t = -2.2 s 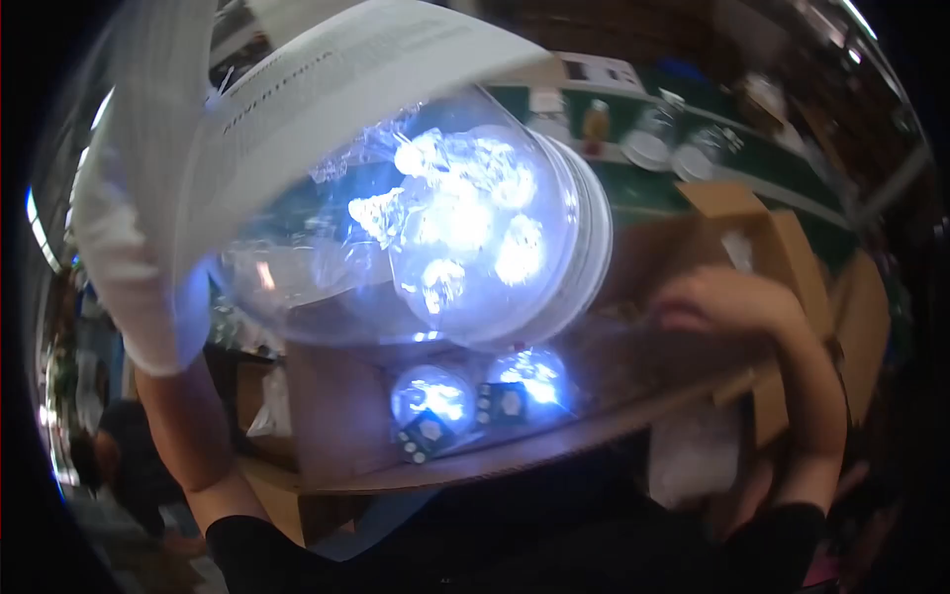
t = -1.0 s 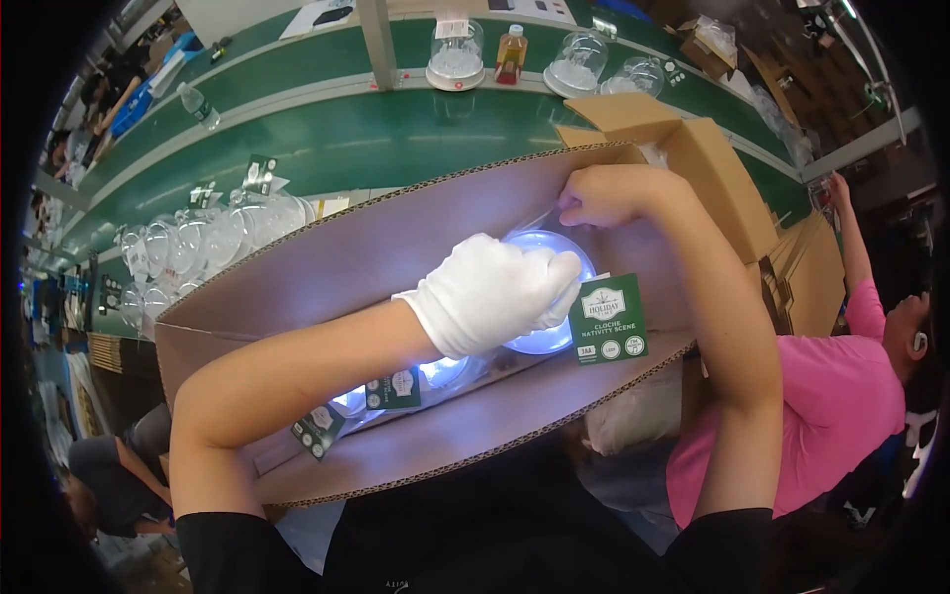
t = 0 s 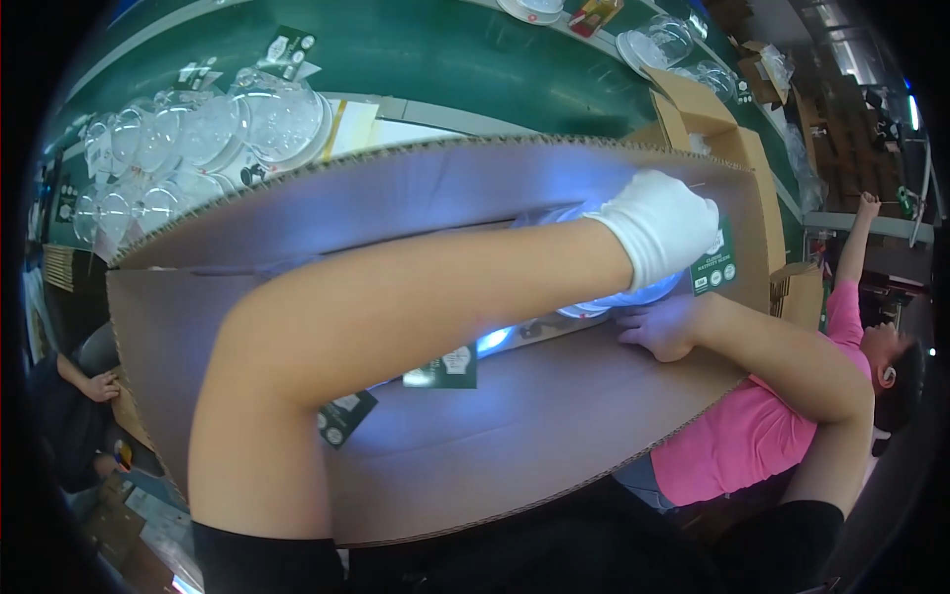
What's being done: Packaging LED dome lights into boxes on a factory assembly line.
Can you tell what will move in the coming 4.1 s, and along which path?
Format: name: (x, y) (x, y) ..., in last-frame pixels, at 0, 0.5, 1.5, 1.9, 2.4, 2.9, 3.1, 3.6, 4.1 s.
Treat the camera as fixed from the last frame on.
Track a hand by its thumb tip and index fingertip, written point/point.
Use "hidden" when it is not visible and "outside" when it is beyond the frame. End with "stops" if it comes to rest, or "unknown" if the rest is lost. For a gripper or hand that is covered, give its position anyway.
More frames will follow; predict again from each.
lit LED dome with green tag: (601, 275) (583, 277) (576, 297) (583, 284) (580, 271) (592, 287) (579, 275) (564, 260) (563, 265)
left hand: (683, 232)/(677, 218) (660, 239)/(653, 230) (624, 270)/(613, 252) (612, 270)/(609, 248) (592, 298)/(600, 275) (629, 296)/(619, 266) (644, 295)/(629, 268) (605, 313)/(611, 293) (611, 312)/(615, 298)
right hand: (640, 344)/(615, 332) (630, 309)/(618, 294) (644, 346)/(646, 334) (678, 282)/(685, 287) (672, 280)/(682, 287) (660, 261)/(675, 269) (672, 242)/(687, 252) (783, 190)/(771, 182) (676, 214)/(693, 216)

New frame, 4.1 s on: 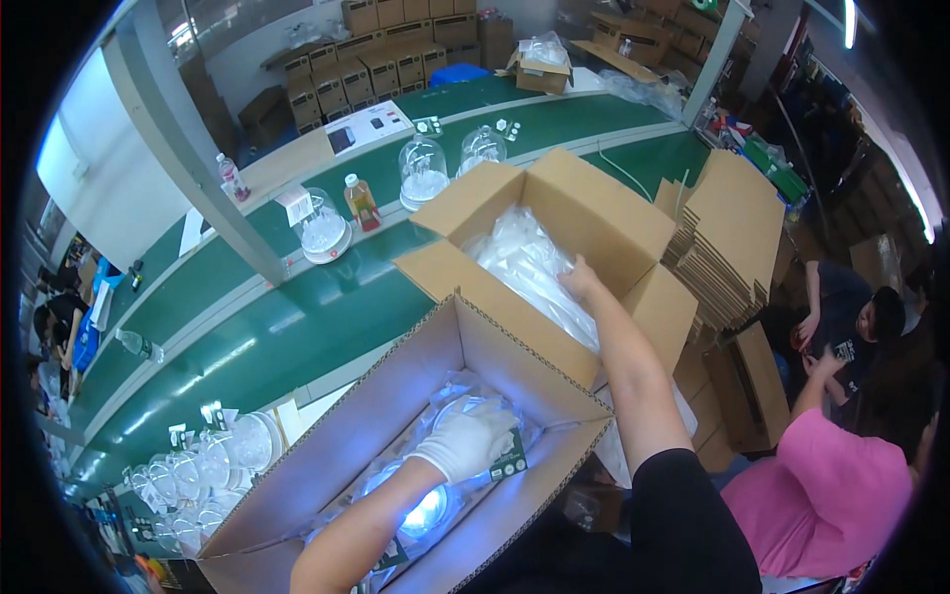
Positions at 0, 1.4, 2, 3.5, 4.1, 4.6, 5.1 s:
clear plastic bag: (534, 264) (526, 258) (542, 159) (324, 516) (345, 474) (356, 447) (387, 424)
left hand: (509, 438)/(513, 420) (499, 450)/(502, 428) (378, 321)/(347, 212) outside (286, 575)/(291, 560) outside/(344, 566) (356, 579)/(355, 569)
right hand: (558, 274)/(578, 256) (505, 206)/(508, 203) outside (455, 367)/(392, 330) (484, 417)/(444, 369) (473, 428)/(440, 399) (505, 350)/(500, 344)

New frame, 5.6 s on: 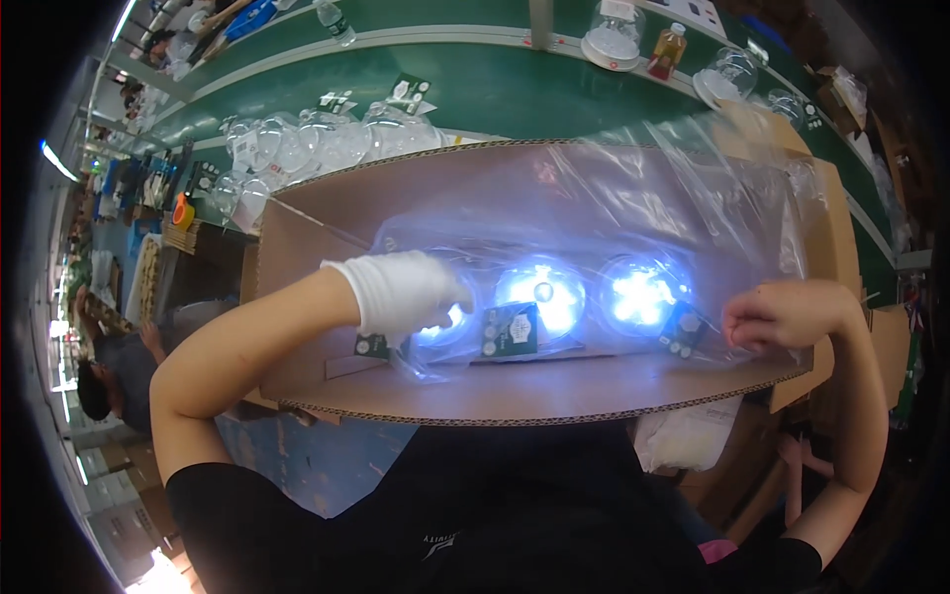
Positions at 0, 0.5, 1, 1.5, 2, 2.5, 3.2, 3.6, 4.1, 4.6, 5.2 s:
clear plastic bag: (586, 260) (560, 294) (541, 287) (545, 309) (539, 313) (543, 302) stops
left hand: (437, 316)/(456, 308) (406, 304)/(430, 286) (328, 268)/(356, 254) (368, 304)/(406, 257) (383, 336)/(415, 252) (386, 333)/(375, 296) (383, 338)/(364, 307) (414, 386)/(383, 370) (451, 387)/(410, 366) (394, 360)/(387, 355) (447, 364)/(430, 350)
right hand: (739, 338)/(741, 341) (717, 340)/(719, 316) (730, 310)/(715, 301) (691, 324)/(654, 303) (689, 346)/(686, 269) (675, 317)/(670, 252) (677, 346)/(662, 259) (678, 344)/(669, 259) (678, 348)/(672, 256) (685, 344)/(673, 257) (684, 342)/(675, 255)

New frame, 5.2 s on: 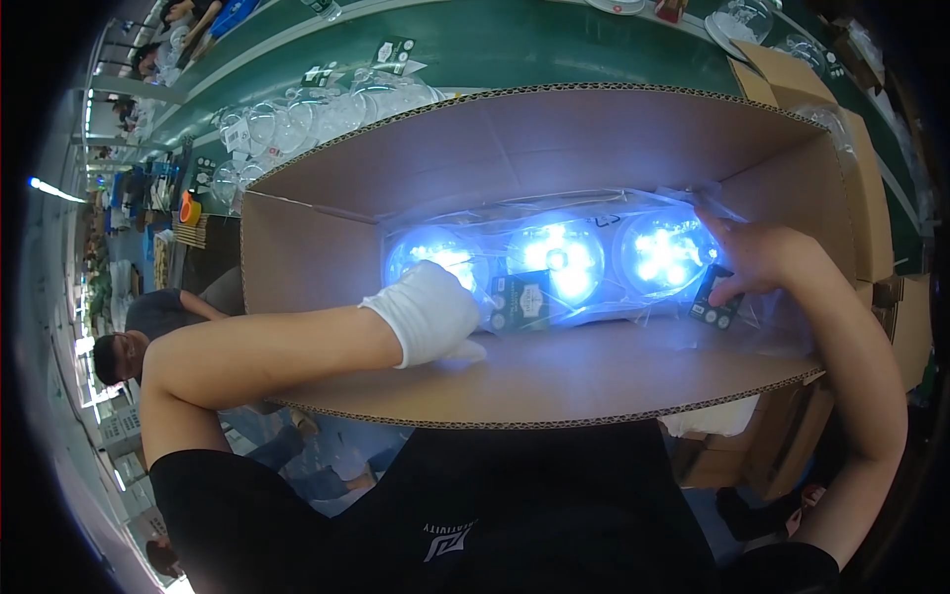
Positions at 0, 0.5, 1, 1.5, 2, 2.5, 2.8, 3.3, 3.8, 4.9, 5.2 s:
lit LED dome with green tag: (665, 252) (665, 252) (665, 252) (665, 252) (665, 252) (665, 252) (766, 341) hidden hidden (783, 448) (785, 412)
clear plastic bag: (554, 261) (556, 268) (568, 266) (568, 261) (571, 265) (571, 265) (693, 362) (778, 558) (766, 509) (748, 455) (748, 402)
long cardboard packing box: (542, 260) (542, 260) (542, 260) (542, 260) (542, 260) (597, 217) (755, 318) (762, 562) (703, 566) (754, 456) (760, 418)
left hand: (458, 337)/(439, 323) (417, 344)/(414, 344) (443, 310)/(455, 238) (403, 298)/(427, 225) (380, 409)/(389, 309) (362, 396)/(393, 389) (420, 514)/(472, 505) (515, 494)/(557, 525) (557, 444)/(589, 399) (506, 349)/(512, 299) (493, 344)/(499, 301)
right hand: (717, 308)/(705, 209) (721, 311)/(709, 211) (705, 305)/(683, 202) (735, 271)/(700, 187) (686, 416)/(718, 336) (648, 442)/(711, 421) (745, 570)/(779, 562) unknown

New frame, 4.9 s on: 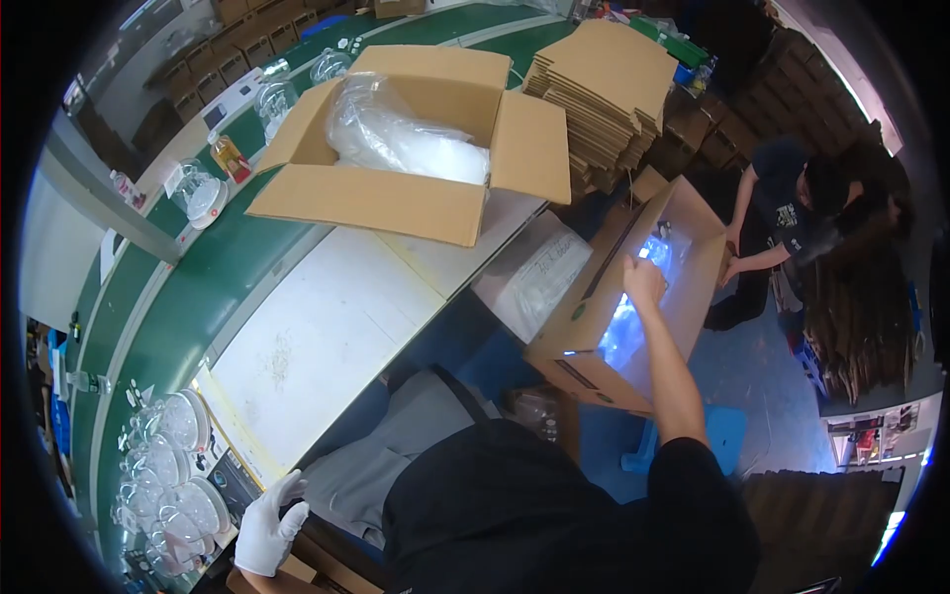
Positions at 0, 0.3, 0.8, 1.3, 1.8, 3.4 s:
lit LED dome with green tag: (655, 255) (621, 243) (616, 251) (611, 261) stops
clear plastic bag: (635, 304) (579, 284) (584, 306) stops
long cardboard packing box: (631, 300) (597, 281) (588, 314) stops
left hand: (312, 507)/(294, 474) (305, 512)/(291, 484) (312, 519)/(304, 505) (320, 513)/(313, 499) (327, 491)/(320, 477) (368, 533)/(348, 526)
right hand: (629, 257)/(632, 266) (582, 233)/(586, 239) (595, 224)/(604, 230) (629, 236)/(623, 262) (632, 252)/(624, 257) outside

